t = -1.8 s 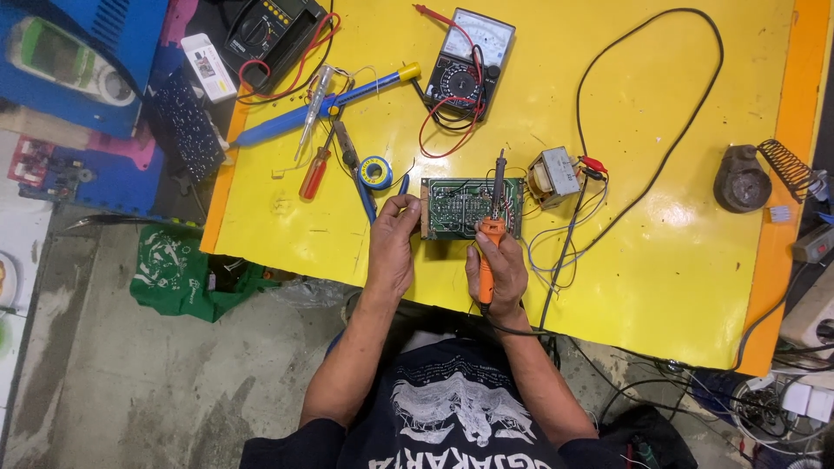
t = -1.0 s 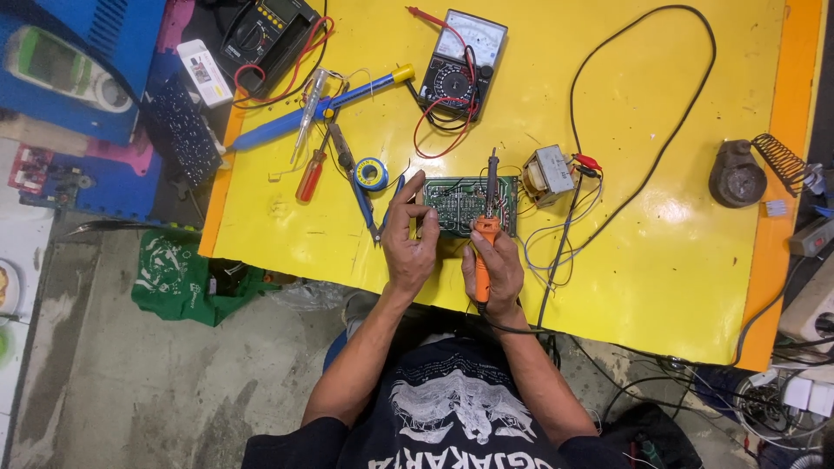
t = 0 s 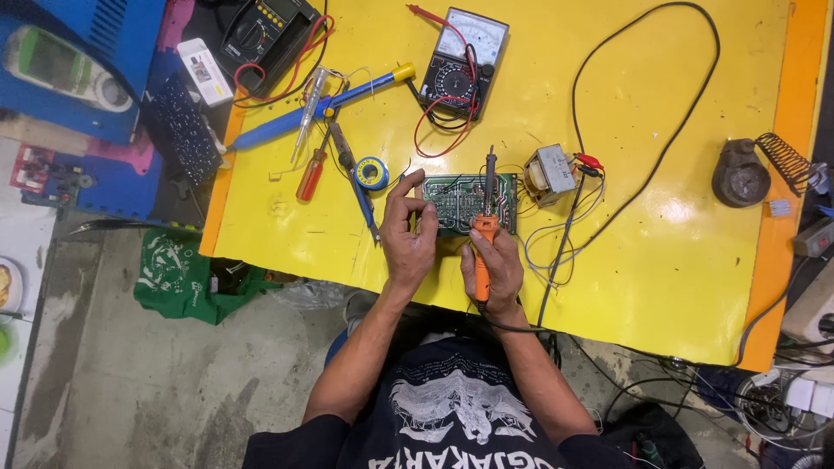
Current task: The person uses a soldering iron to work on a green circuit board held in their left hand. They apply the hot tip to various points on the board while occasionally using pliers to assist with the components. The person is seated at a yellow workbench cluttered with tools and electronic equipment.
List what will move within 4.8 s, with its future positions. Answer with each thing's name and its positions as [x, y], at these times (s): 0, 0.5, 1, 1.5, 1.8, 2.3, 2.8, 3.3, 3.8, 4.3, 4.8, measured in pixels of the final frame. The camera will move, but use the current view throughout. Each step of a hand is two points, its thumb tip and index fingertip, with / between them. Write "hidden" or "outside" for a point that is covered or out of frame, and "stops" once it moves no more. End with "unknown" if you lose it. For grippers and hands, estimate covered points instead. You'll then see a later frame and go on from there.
orange soldering iron: [485, 232] [516, 266] [512, 286] [493, 282] [491, 283] [490, 281] [489, 282] [490, 281] [494, 285] [488, 281] [486, 281]
left hand: [428, 206]/[429, 211] [439, 222]/[436, 226] stops
right hand: [466, 248]/[473, 233] [492, 293]/[504, 272] [502, 304]/[502, 295] [487, 300]/[479, 289] [485, 299]/[478, 290] [485, 298]/[477, 289] [484, 300]/[475, 290] [485, 298]/[478, 289] [489, 303]/[481, 293] [484, 300]/[475, 290] [483, 300]/[474, 290]

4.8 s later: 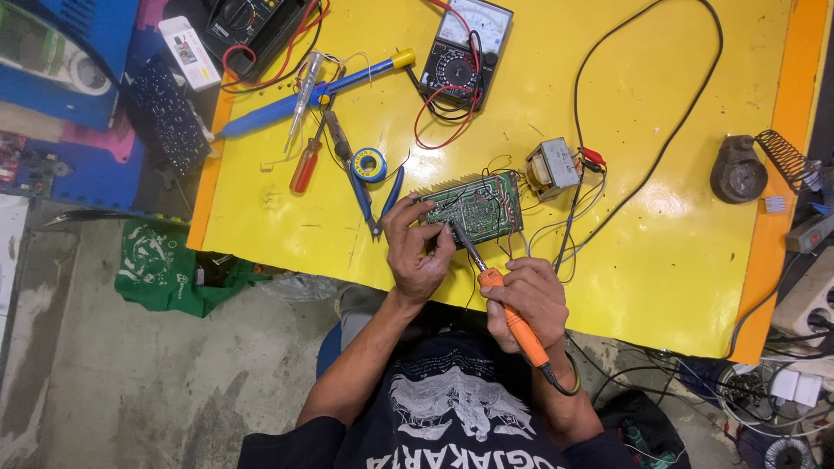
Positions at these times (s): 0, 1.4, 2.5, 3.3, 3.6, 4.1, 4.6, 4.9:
orange soldering iron: [493, 281] [492, 281] [490, 241] [523, 248] [527, 246] [517, 255] stops
left hand: [445, 223]/[441, 230] [446, 223]/[442, 230] [446, 231]/[444, 228] [428, 214]/[424, 220] [429, 209]/[425, 218] [441, 223]/[434, 232] stops
right hand: [490, 301]/[480, 290] [488, 300]/[480, 291] [468, 257]/[474, 245] [517, 270]/[534, 246] [524, 259]/[536, 250] [523, 256]/[529, 255] stops

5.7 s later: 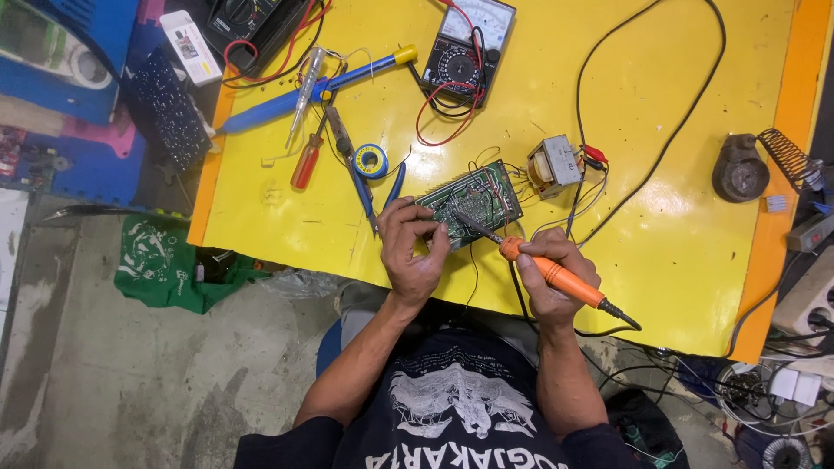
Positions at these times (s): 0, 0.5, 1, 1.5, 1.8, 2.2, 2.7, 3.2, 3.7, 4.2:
orange soldering iron: [513, 249] [516, 252] [513, 252] [511, 250] [510, 250] [522, 254] [501, 229] [497, 231] [511, 228] [518, 234]
left hand: [443, 222]/[437, 229] [441, 224]/[435, 233] [441, 225]/[436, 233] [442, 225]/[437, 234] [441, 223]/[436, 233] [439, 225]/[433, 232] [438, 214]/[431, 221] [440, 204]/[433, 210] [436, 209]/[430, 214] [446, 229]/[439, 235]
right hand: [523, 251]/[525, 250] [524, 254]/[527, 252] [522, 254]/[524, 253] [518, 253]/[521, 252] [518, 253]/[519, 250] [530, 259]/[533, 256] [474, 246]/[488, 232] [471, 248]/[484, 232] [477, 246]/[499, 226] [485, 253]/[511, 235]

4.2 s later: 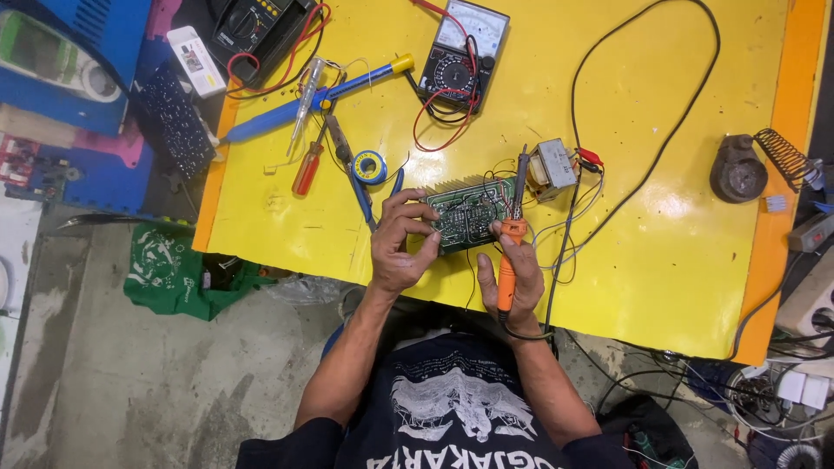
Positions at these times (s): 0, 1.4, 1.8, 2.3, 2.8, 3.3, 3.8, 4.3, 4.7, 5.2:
orange soldering iron: [512, 236] [502, 227] [498, 240] [473, 232] [531, 250] [514, 274] stops
left hand: [441, 232]/[434, 238] [427, 212]/[420, 216] [436, 236]/[428, 237] [437, 246]/[432, 245] [437, 240]/[429, 242] stops
right hand: [481, 255]/[504, 237] [472, 248]/[493, 226] [467, 259]/[488, 243] [449, 250]/[464, 236] [524, 275]/[539, 252] [528, 275]/[526, 275] stops

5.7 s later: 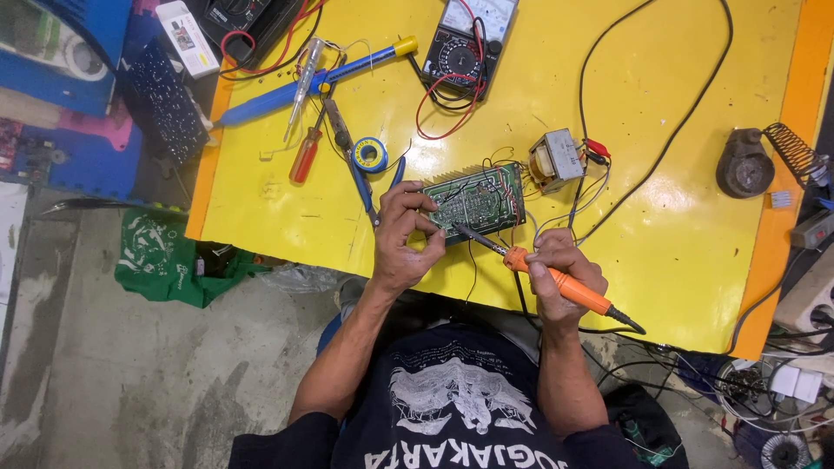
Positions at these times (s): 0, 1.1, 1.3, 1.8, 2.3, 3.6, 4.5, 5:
orange soldering iron: [520, 259] [520, 261] [523, 257] [529, 250] [479, 238] [501, 227] [505, 215] [661, 302]
green circuit board: [473, 203] [473, 203] [471, 201] [467, 193] stops
left hand: [444, 230]/[436, 234] [442, 227]/[434, 233] [437, 224]/[430, 229] [424, 218]/[419, 220] [448, 257]/[445, 257] [439, 214]/[435, 218] [437, 216]/[433, 219] [427, 212]/[421, 213]
right hand: [535, 261]/[532, 261] [535, 262]/[532, 262] [539, 263]/[536, 260] [540, 261]/[541, 252] [456, 255]/[468, 244] [474, 238]/[486, 227] [476, 232]/[494, 218] [678, 337]/[678, 311]

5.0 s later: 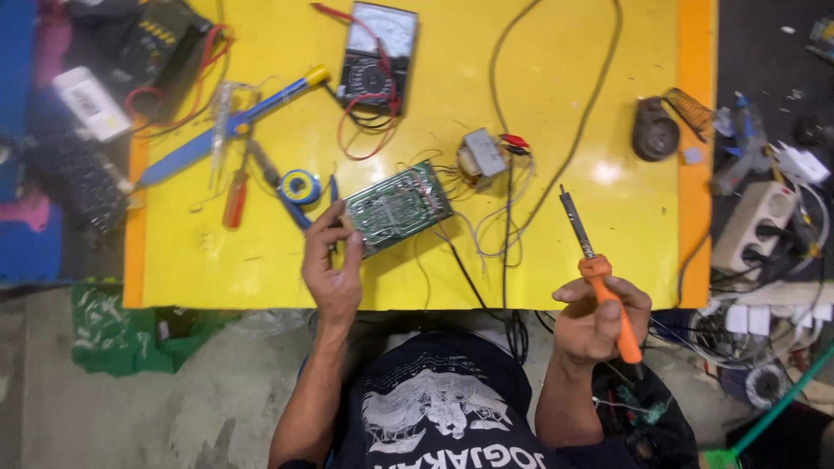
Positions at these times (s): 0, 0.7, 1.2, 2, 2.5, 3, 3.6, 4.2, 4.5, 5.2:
orange soldering iron: [597, 274] [742, 164] [723, 146] stops
long black cable with clip leads: [571, 156] [571, 156] [571, 156] [577, 157] [610, 172] [628, 169] [610, 178] [606, 168] [609, 164] [601, 165]
left hand: [357, 234]/[352, 235] [357, 241]/[355, 242] [347, 247]/[343, 240] [502, 334]/[504, 306] [495, 311]/[498, 279] [566, 347]/[560, 338] [555, 285]/[561, 276] [559, 213]/[568, 214] [552, 203]/[563, 202] [565, 211]/[563, 211]
right hand: [614, 304]/[611, 280] [765, 169]/[756, 167] [614, 232]/[615, 224] [533, 282]/[550, 284] [604, 258]/[590, 270] [651, 250]/[637, 254] [617, 263]/[595, 248] [597, 267]/[579, 253] [590, 272]/[575, 252] [566, 250]/[554, 240]

